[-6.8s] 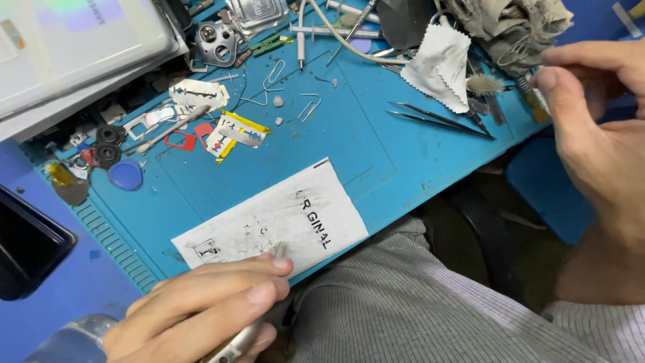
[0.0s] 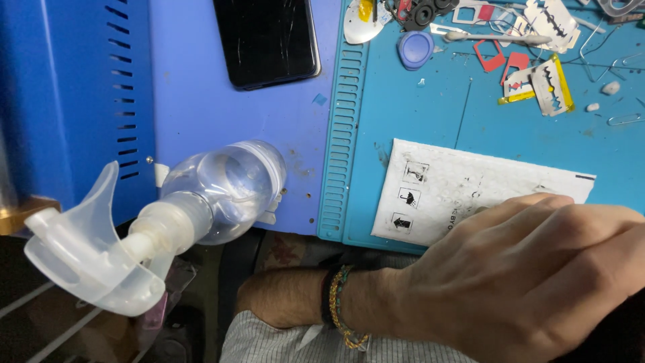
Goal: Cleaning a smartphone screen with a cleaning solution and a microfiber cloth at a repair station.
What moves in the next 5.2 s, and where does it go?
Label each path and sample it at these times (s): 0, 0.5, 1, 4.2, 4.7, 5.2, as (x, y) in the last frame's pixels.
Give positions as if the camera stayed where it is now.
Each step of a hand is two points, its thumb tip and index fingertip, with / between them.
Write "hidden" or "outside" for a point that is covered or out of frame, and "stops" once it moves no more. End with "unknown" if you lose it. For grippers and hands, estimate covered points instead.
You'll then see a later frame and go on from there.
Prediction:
gold smartphone: hidden (482, 219) (493, 253) hidden (483, 250) (483, 250)
left hand: (632, 288)/outside (638, 333)/outside (581, 245)/(642, 221) unknown

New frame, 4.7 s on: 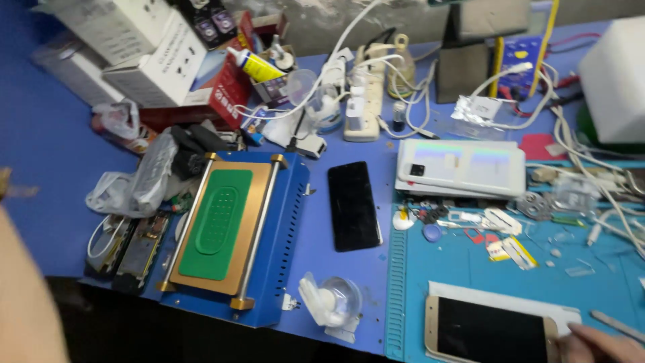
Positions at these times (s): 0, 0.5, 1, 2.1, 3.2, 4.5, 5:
green and white wipe sachet: hidden outside outside (518, 285) hidden (451, 273) (451, 273)
small white wet wipe: hidden hidden hidden hidden (575, 299) (560, 323) (560, 324)
right hand: (573, 341)/(569, 323) outside outside (540, 291)/(546, 268) (574, 293)/(580, 284) (551, 321)/(583, 318) (552, 309)/(576, 301)

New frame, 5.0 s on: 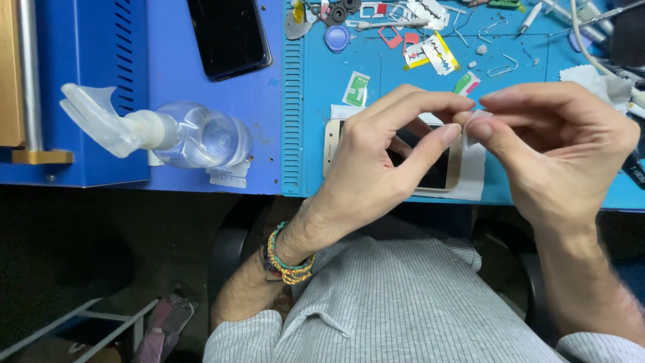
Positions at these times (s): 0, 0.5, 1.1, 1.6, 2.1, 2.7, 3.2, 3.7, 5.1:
gold smartphone: (397, 153) (397, 153) (397, 153) (397, 153) (397, 153) (382, 153) (386, 151) (388, 151) (370, 158)
small white wet wipe: (474, 126) (472, 121) (456, 126) (470, 127) (494, 127) (444, 174) (444, 138) (423, 184) (351, 112)
left hand: (457, 129)/(468, 109) (455, 133)/(464, 122) (466, 144)/(440, 102) (454, 135)/(444, 138) (415, 136)/(415, 108) (391, 193)/(374, 104) (389, 196)/(358, 97) (390, 198)/(356, 97) (361, 211)/(312, 96)
right hand: (468, 113)/(496, 99) (465, 127)/(496, 97) (469, 116)/(487, 113) (496, 122)/(529, 98) (504, 123)/(512, 128) (437, 216)/(445, 179) (441, 210)/(446, 139) (443, 244)/(424, 194) (364, 206)/(357, 112)

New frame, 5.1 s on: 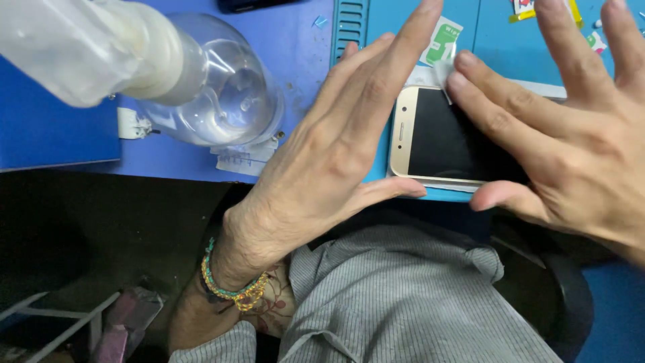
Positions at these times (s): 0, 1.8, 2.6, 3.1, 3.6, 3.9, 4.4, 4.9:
gold smartphone: (479, 141) (473, 132) (476, 136) (477, 137) (491, 146) (492, 147) (476, 140) (473, 122)
small white wet wipe: (446, 73) (576, 127) (545, 113) (549, 112) (552, 111) (514, 102) (413, 114) (379, 148)
left hand: (427, 212)/(421, 35) (434, 210)/(408, 42) (435, 203)/(408, 48) (430, 207)/(414, 48) (436, 208)/(420, 25) (432, 211)/(420, 24) (425, 183)/(412, 13) (415, 197)/(410, 6)
right hand: (479, 212)/(452, 74) (621, 153)/(620, 137) (593, 141)/(559, 110) (599, 152)/(585, 118) (577, 222)/(553, 116) (526, 243)/(499, 137) (446, 244)/(405, 137) (437, 245)/(384, 143)

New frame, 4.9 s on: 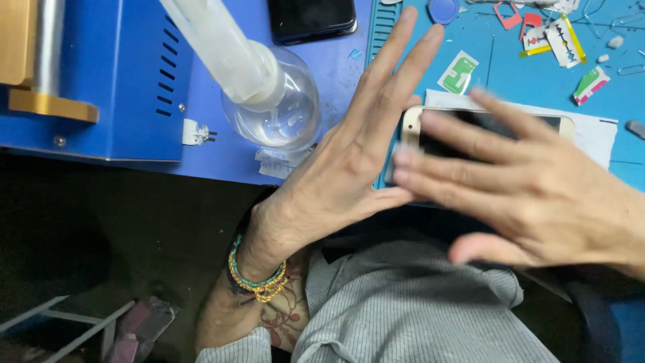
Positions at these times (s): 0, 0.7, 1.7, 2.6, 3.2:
gold smartphone: (486, 136) (473, 157) (466, 161) (470, 159) (448, 137)
small white wet wipe: (401, 161) (500, 182) (541, 129) (481, 187) (398, 142)
left hand: (434, 208)/(432, 43) (443, 197)/(426, 57) (444, 197)/(427, 54) (445, 194)/(424, 56) (449, 191)/(430, 51)
right hand: (455, 248)/(407, 155) (546, 274)/(516, 168) (587, 244)/(554, 135) (539, 265)/(500, 174) (451, 245)/(408, 156)

